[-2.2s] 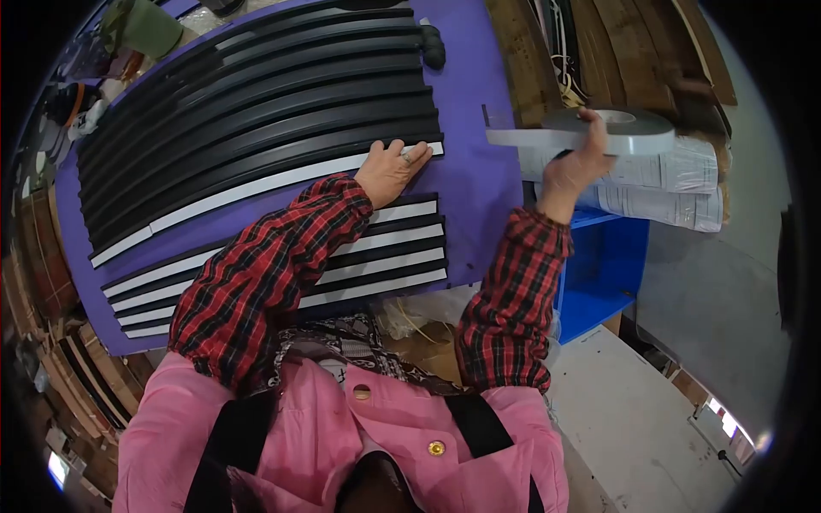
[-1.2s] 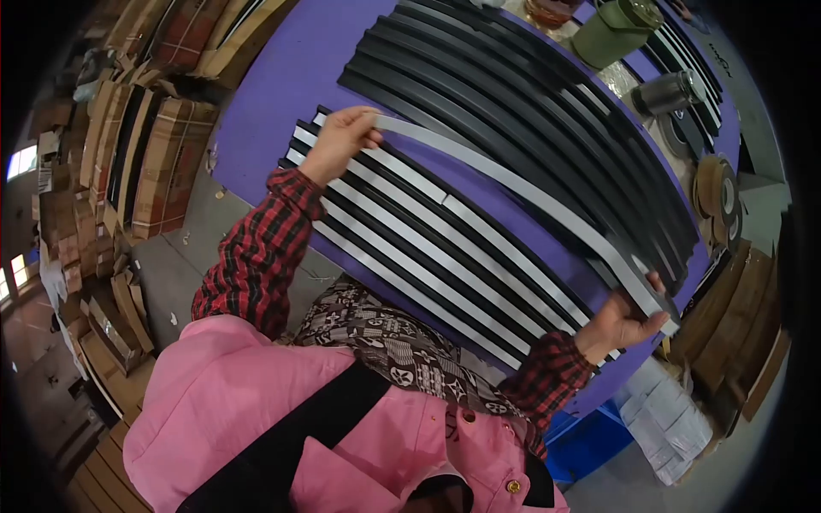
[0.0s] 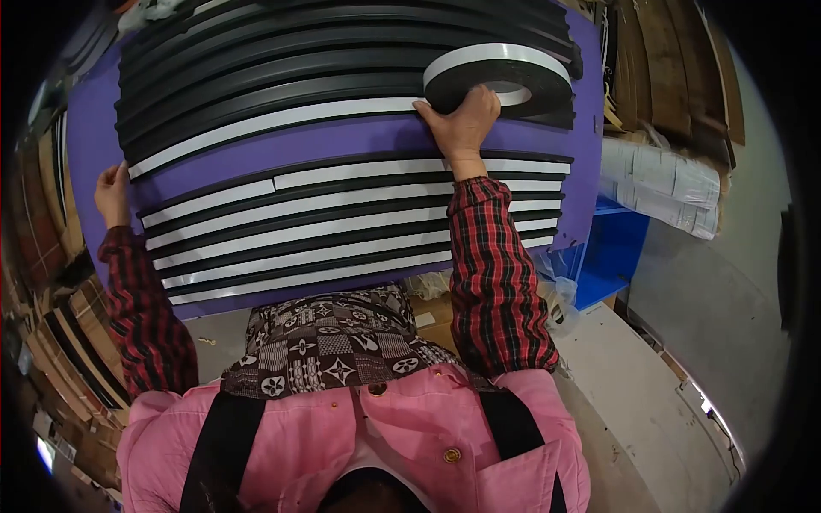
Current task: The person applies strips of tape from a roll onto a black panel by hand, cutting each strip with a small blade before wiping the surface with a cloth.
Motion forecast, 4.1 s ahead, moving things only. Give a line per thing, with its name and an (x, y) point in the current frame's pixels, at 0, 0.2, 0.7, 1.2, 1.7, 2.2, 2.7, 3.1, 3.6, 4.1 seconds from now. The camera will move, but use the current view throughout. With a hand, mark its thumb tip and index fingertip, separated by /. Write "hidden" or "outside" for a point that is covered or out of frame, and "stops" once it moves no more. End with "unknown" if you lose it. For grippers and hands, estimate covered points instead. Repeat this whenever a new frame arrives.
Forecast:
roll of white-backed black foam tape: (498, 81) (500, 82) (613, 143) (606, 128) (601, 126) (601, 126) (601, 126) (650, 156) (545, 77) (545, 92)
small black-handled blade: (575, 60) (575, 60) (575, 60) (575, 60) (618, 81) (566, 135) (574, 53) stops
long black plastic strip: (327, 110) (326, 108) (375, 103) (380, 108) (370, 115) (372, 108) (359, 117) (363, 109) (358, 132) (335, 151)
left hand: (122, 163)/(121, 166) (392, 117)/(405, 102) (394, 123)/(431, 98) (424, 110)/(442, 91) (516, 121)/(531, 110) (515, 120)/(526, 109) (517, 120)/(530, 110) (514, 118)/(529, 110) (356, 108)/(348, 112) (142, 155)/(147, 154)
right hand: (417, 105)/(462, 90) (504, 85)/(501, 64) (581, 122)/(608, 132) (596, 105)/(621, 110) (611, 83)/(616, 76) (564, 146)/(569, 133) (574, 73)/(603, 70) (647, 137)/(651, 148) (527, 80)/(543, 59) (580, 89)/(559, 65)

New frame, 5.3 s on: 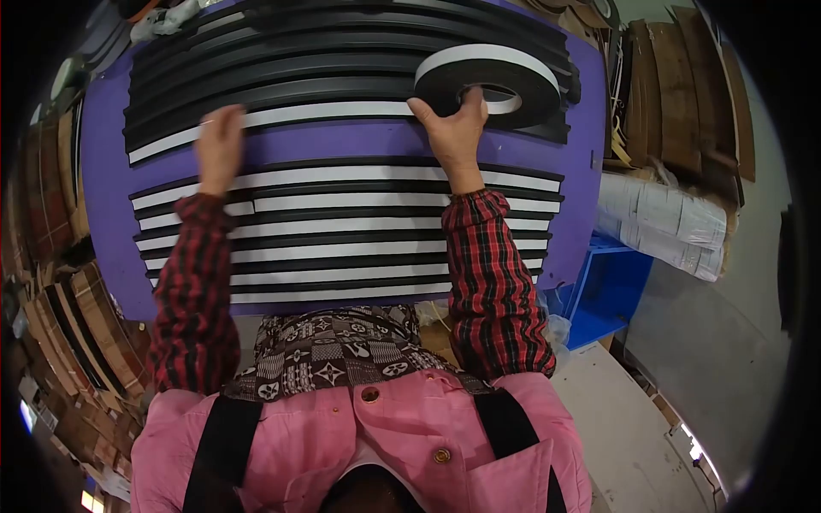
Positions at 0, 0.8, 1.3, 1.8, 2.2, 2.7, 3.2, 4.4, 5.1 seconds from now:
roll of white-backed black foam tape: (486, 87) (608, 142) (603, 138) (603, 138) (603, 138) (601, 138) (608, 143) (490, 75) (481, 68)
small black-handled blade: (573, 83) (573, 83) (565, 74) (566, 150) (587, 142) (573, 71) stops
long black plastic strip: (323, 110) (364, 110) (350, 124) (355, 119) (354, 121) (356, 123) (356, 112) (465, 158) (465, 158)
left hand: (239, 113)/(237, 110) (398, 128)/(428, 108) (525, 132)/(540, 121) (523, 134)/(538, 126) (521, 132)/(537, 124) (523, 134)/(536, 126) (405, 83)/(401, 78) (132, 136)/(135, 137) (311, 90)/(312, 78)
right hand: (413, 106)/(457, 82) (563, 134)/(593, 138) (556, 77)/(572, 73) (564, 154)/(572, 145) (585, 141)/(590, 133) (564, 131)/(593, 131) (575, 142)/(591, 123) (420, 78)/(463, 75) (424, 59)/(449, 51)

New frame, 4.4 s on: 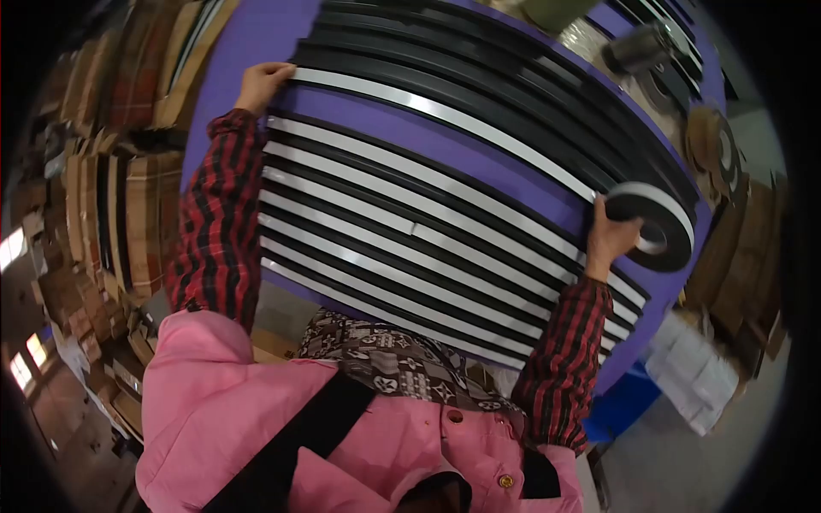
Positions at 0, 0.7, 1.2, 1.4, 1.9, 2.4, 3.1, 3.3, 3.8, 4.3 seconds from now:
roll of white-backed black foam tape: (648, 226) (655, 232) (691, 306) (689, 295) (687, 288) (687, 288) (687, 288) (683, 284) (694, 326) (702, 336)
small black-handled blade: (691, 232) (691, 232) (691, 232) (691, 232) (689, 219) (664, 280) (695, 221) stops
long black plastic strip: (472, 126) (534, 156) (573, 180) (575, 184) (577, 187) (559, 178) (553, 176) (551, 176) (548, 168) (549, 168)
left hand: (292, 68)/(291, 70) (524, 158)/(530, 147) (570, 197)/(597, 196) (569, 198)/(595, 197) (660, 256)/(673, 255) (650, 260)/(661, 255) (649, 257)/(662, 255) (649, 257)/(659, 254) (650, 258)/(660, 254) (641, 215)/(650, 206)
right hand: (598, 193)/(627, 208) (627, 202)/(637, 196) (676, 273)/(690, 289) (669, 265)/(683, 279) (685, 219)/(697, 220) (662, 283)/(671, 276) (691, 225)/(708, 226) (668, 260)/(677, 272) (688, 286)/(694, 299) (711, 343)/(714, 324)

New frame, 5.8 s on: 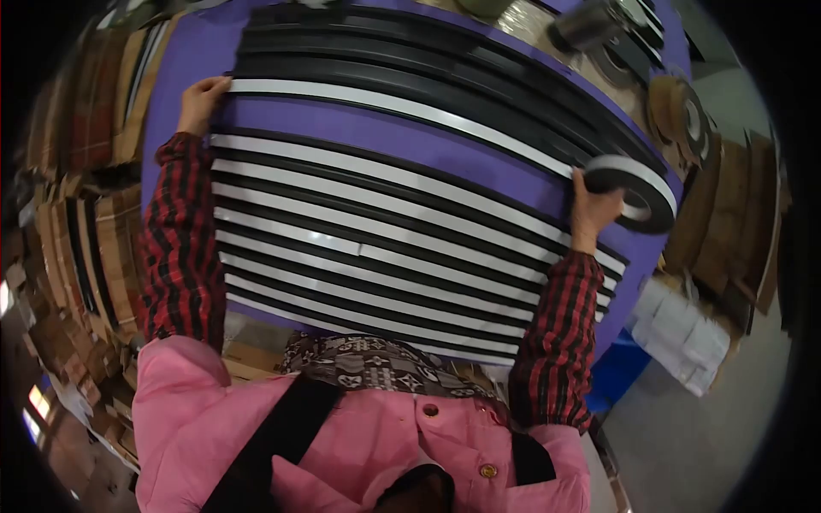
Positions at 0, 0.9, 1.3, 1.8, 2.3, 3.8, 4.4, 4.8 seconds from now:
roll of white-backed black foam tape: (629, 194) (649, 225) (680, 257) (667, 246) (672, 252) (713, 289) (602, 171) (658, 199)
small black-handled blade: (662, 197) (662, 197) (662, 197) (662, 197) (677, 230) (668, 174) stops
long black plastic strip: (423, 112) (453, 119) (471, 124) (469, 134) (439, 127) (441, 117) (408, 158) (408, 158)
left hand: (228, 80)/(228, 84) (571, 191)/(586, 183) (557, 183)/(583, 179) (598, 192)/(612, 187) (620, 215)/(632, 210) (625, 214)/(641, 208) (531, 140)/(537, 137) (232, 65)/(233, 65)
right hand: (572, 168)/(606, 179) (662, 226)/(656, 209) (657, 228)/(675, 239) (668, 223)/(683, 231) (675, 229)/(683, 223) (708, 284)/(715, 273) (583, 161)/(592, 141) (624, 169)/(641, 174)

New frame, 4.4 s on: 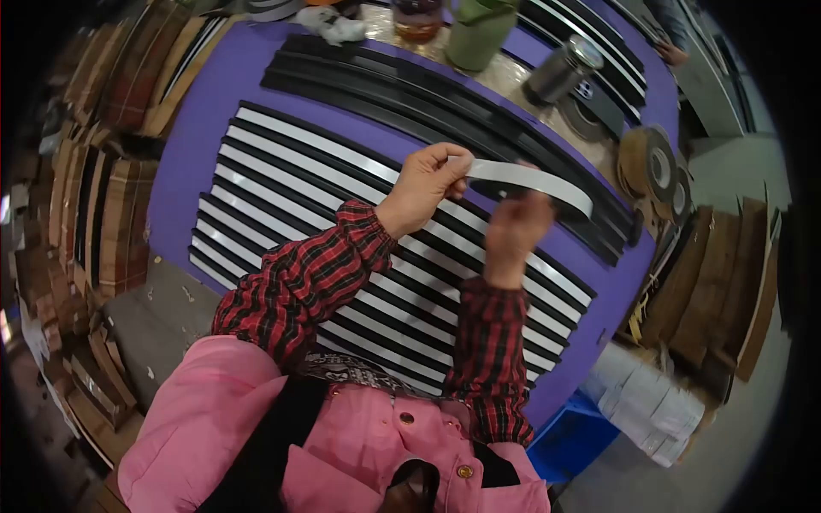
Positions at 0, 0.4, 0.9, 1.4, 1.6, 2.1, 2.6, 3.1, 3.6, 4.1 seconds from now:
roll of white-backed black foam tape: (532, 191) (612, 239) (601, 226) (591, 233) (613, 244) (647, 287) (631, 289) stops
small black-handled blade: (634, 227) (634, 227) (634, 227) (634, 227) (634, 227) (634, 227) (634, 227) (624, 278) (605, 286) (639, 221)
long black plastic strip: (466, 141) (416, 136) (418, 143) (433, 144) (440, 147) (455, 158) (458, 164) (444, 160) (445, 160) (436, 162)
left hand: (464, 159)/(472, 159) (263, 76)/(264, 77) (266, 79)/(265, 80) (372, 86)/(369, 78) (547, 211)/(557, 206) (536, 212)/(559, 210) (594, 238)/(607, 232) (588, 250)/(601, 247) stops
right hand: (516, 183)/(530, 169) (577, 210)/(598, 218) (551, 203)/(578, 224) (541, 206)/(567, 214) (629, 243)/(621, 236) (619, 258)/(634, 272) (649, 246)/(659, 250) (628, 281)/(633, 276) (605, 285)/(607, 283) (630, 265)/(637, 278)

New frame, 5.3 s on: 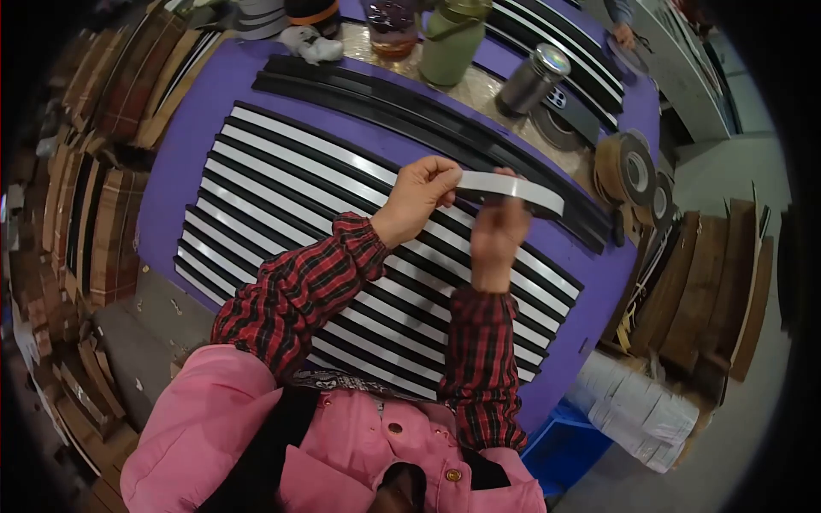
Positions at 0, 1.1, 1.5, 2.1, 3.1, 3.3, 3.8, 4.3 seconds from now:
roll of white-backed black foam tape: (509, 195) (590, 220) (580, 235) (631, 286) (620, 284) stops
small black-handled blade: (617, 227) (617, 227) (617, 227) (617, 227) (598, 276) (592, 265) (597, 264) (625, 221)
long black plastic strip: (449, 141) (402, 141) (425, 151) (453, 166) (444, 165) (444, 164) (438, 163) (443, 169)
left hand: (457, 172)/(461, 174) (254, 79)/(246, 80) (483, 174)/(491, 170) (523, 215)/(545, 213) (570, 244)/(583, 241) stops
right hand: (512, 191)/(520, 174) (545, 202)/(571, 213) (544, 206)/(565, 215) (605, 260)/(621, 272) (593, 278)/(602, 275) (586, 272)/(598, 268) (592, 265)/(596, 270) (622, 223)/(637, 225)

